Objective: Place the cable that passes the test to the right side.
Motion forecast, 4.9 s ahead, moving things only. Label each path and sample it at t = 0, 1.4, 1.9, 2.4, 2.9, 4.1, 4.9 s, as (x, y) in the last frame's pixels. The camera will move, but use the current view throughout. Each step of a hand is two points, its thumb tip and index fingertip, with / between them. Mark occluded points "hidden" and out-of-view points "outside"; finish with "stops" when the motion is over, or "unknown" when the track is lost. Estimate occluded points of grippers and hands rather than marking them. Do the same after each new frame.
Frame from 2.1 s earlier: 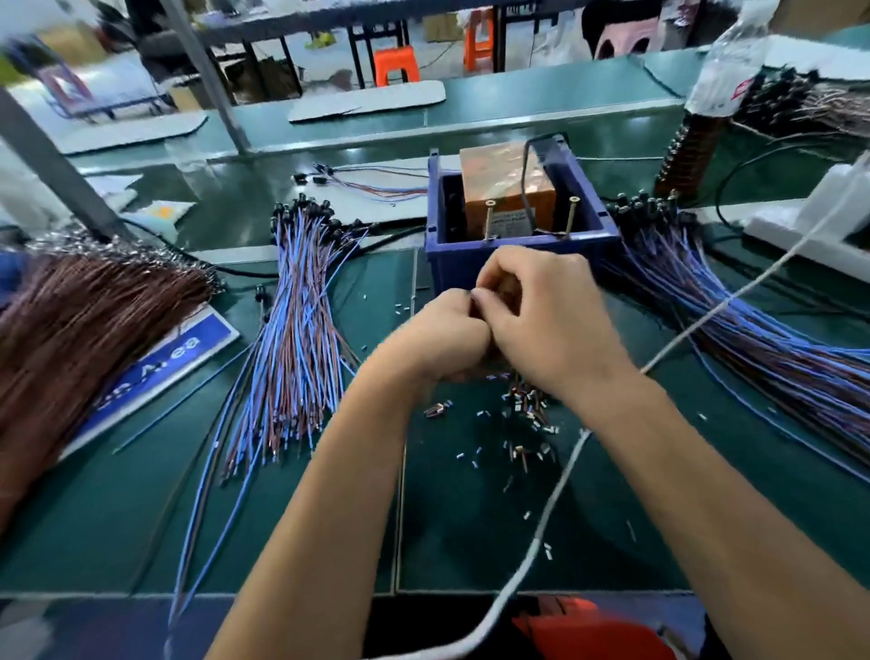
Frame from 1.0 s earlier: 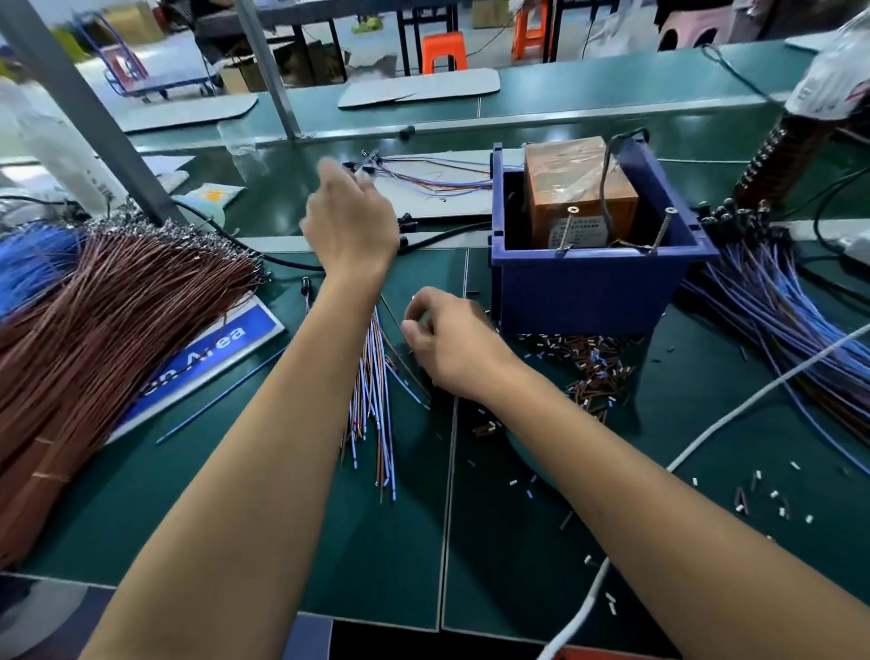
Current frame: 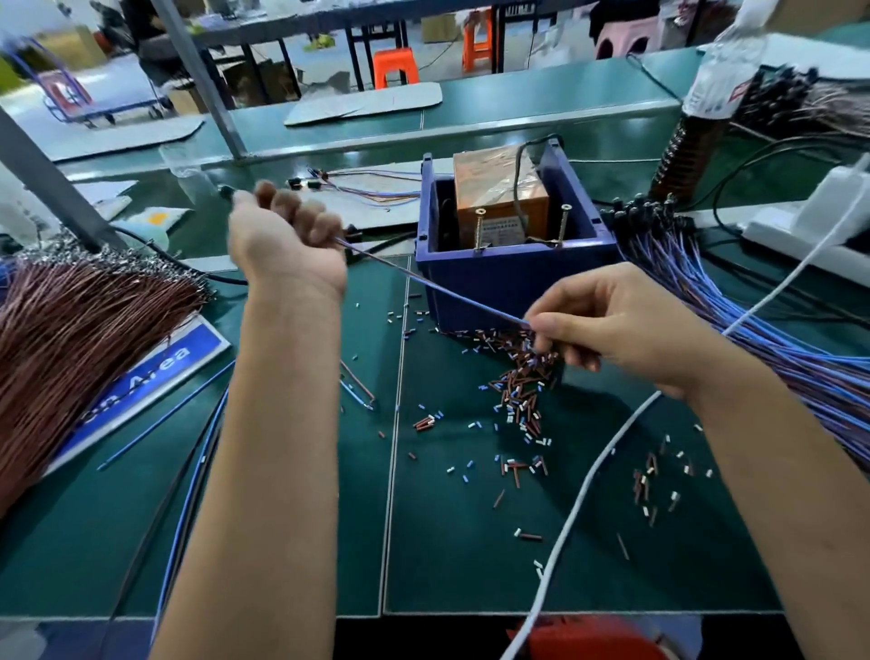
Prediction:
blue and brown cable with black indicator lamp: (401, 269) (415, 349) (426, 344) (428, 330) (415, 321) (502, 346) (501, 344)
left hand: (249, 197)/(268, 194) (516, 288)/(516, 308) (531, 307)/(530, 325) (541, 301)/(535, 315) (535, 305)/(530, 315) (448, 250)/(449, 260) (459, 245)/(459, 273)
right hand: (531, 328)/(529, 333) (567, 287)/(564, 305) (550, 300)/(550, 308) (561, 290)/(565, 302) (559, 297)/(558, 302) (589, 245)/(588, 245) (577, 234)/(566, 236)

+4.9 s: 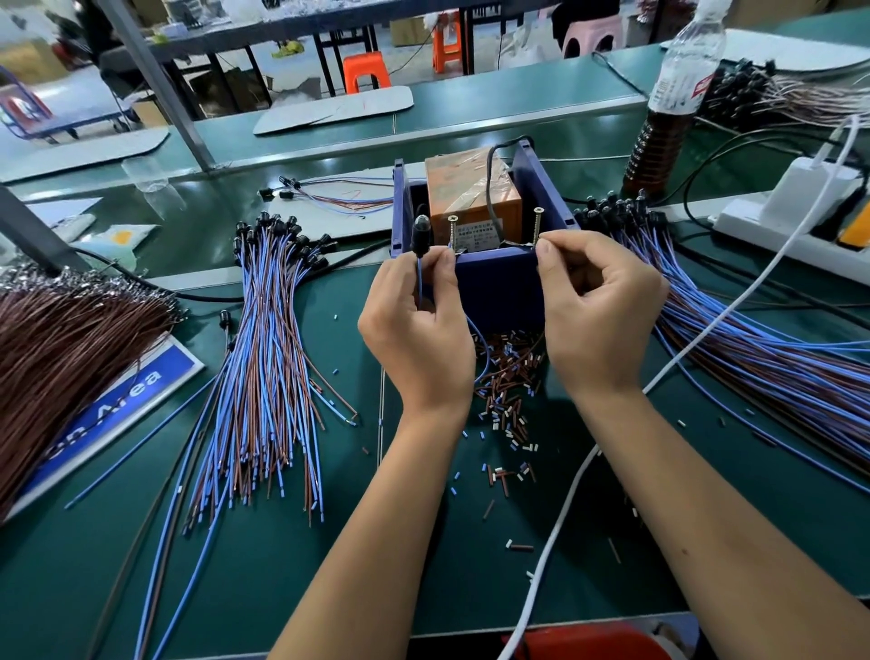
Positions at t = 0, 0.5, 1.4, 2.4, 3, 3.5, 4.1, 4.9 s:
blue and brown cable with black indicator lamp: (483, 351) (484, 351) outside (655, 251) (681, 315) hidden hidden hidden
left hand: (434, 252)/(437, 281) (431, 254)/(437, 278) outside (635, 190)/(670, 182) (641, 292)/(648, 299) (336, 331)/(346, 340) (273, 276)/(241, 269) (209, 188)/(220, 207)
right hand: (552, 237)/(541, 239) (556, 252)/(543, 240) outside (808, 297)/(812, 314) (732, 288)/(734, 292) (348, 309)/(344, 313) (303, 333)/(323, 310) (276, 276)/(261, 310)

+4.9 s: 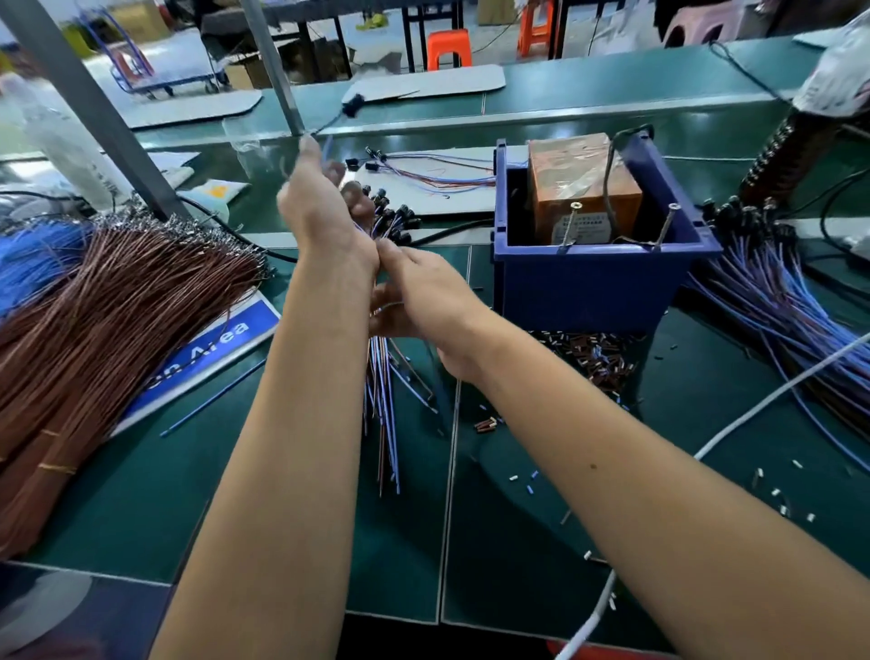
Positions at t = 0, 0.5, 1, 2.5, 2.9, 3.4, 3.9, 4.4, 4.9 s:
blue and brown cable with black indicator lamp: (360, 225) (388, 215) (641, 309) (593, 319) (598, 313) (609, 308) (595, 377) (595, 391) (597, 397)
right hand: (377, 245)/(359, 277) (538, 281)/(516, 307) (673, 299)/(672, 309) (642, 319)/(648, 321) (666, 304)/(679, 308) (663, 310)/(658, 302) (714, 246)/(700, 239) (692, 244)/(682, 233) (690, 246)/(675, 241)

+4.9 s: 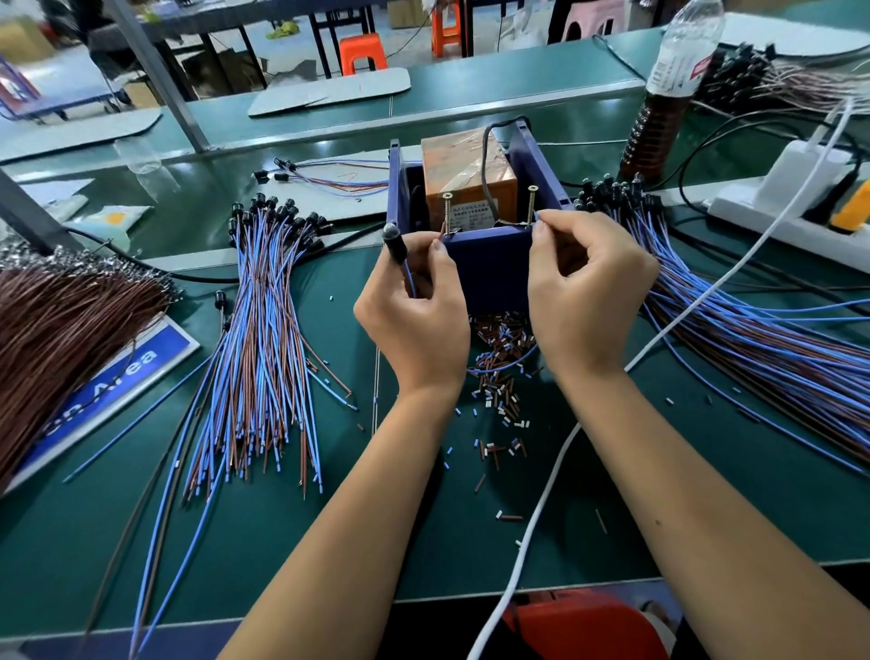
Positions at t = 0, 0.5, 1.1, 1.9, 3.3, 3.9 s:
blue and brown cable with black indicator lamp: (495, 369) (497, 368) (526, 372) outside (679, 271) hidden
left hand: (428, 250)/(438, 249) (431, 247)/(439, 244) (455, 232)/(470, 235) (828, 277)/outside (647, 209)/(645, 216) (644, 218)/(641, 241)
right hand: (551, 222)/(541, 219) (553, 226)/(542, 226) (604, 216)/(596, 202) outside (760, 291)/(770, 296) (679, 271)/(684, 252)

